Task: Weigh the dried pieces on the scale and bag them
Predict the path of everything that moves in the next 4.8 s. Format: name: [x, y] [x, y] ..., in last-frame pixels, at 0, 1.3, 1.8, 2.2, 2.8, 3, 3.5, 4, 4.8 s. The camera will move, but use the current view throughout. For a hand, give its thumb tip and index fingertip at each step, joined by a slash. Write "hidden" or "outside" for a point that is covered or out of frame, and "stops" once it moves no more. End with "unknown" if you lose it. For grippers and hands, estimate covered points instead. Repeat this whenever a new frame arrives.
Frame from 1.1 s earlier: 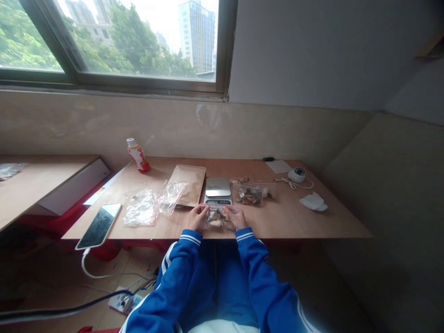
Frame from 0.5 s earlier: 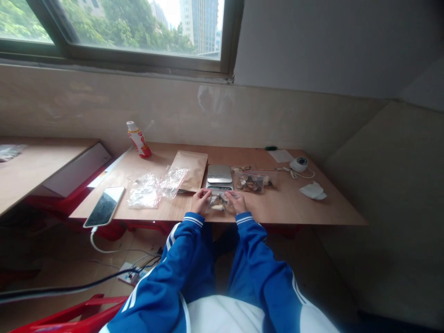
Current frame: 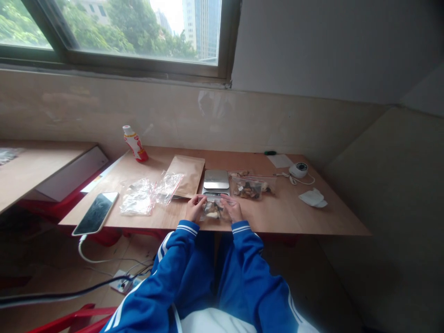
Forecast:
left hand: [207, 198]/[206, 198] [208, 199]/[207, 199] [208, 199]/[208, 199] [207, 199]/[207, 199] [208, 203]/[208, 201] [208, 203]/[208, 203] [202, 203]/[202, 200] [205, 205]/[204, 203] [205, 207]/[204, 202]
right hand: [221, 199]/[221, 196] [220, 201]/[219, 200] [220, 200]/[219, 196] [227, 197]/[228, 193] [208, 203]/[209, 204] [210, 201]/[211, 206] [209, 202]/[209, 195] [210, 199]/[207, 201] [212, 202]/[211, 205]

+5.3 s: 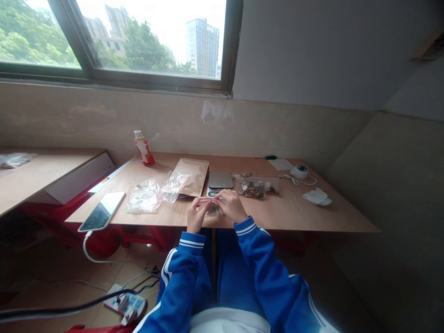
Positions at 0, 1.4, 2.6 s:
small clear zip bag of dried pieces: [214, 209] [214, 205] [256, 195]
left hand: [210, 201]/[210, 199] [206, 196]/[208, 195] [201, 200]/[205, 194]
right hand: [214, 198]/[214, 200] [222, 199]/[220, 199] [267, 186]/[276, 182]

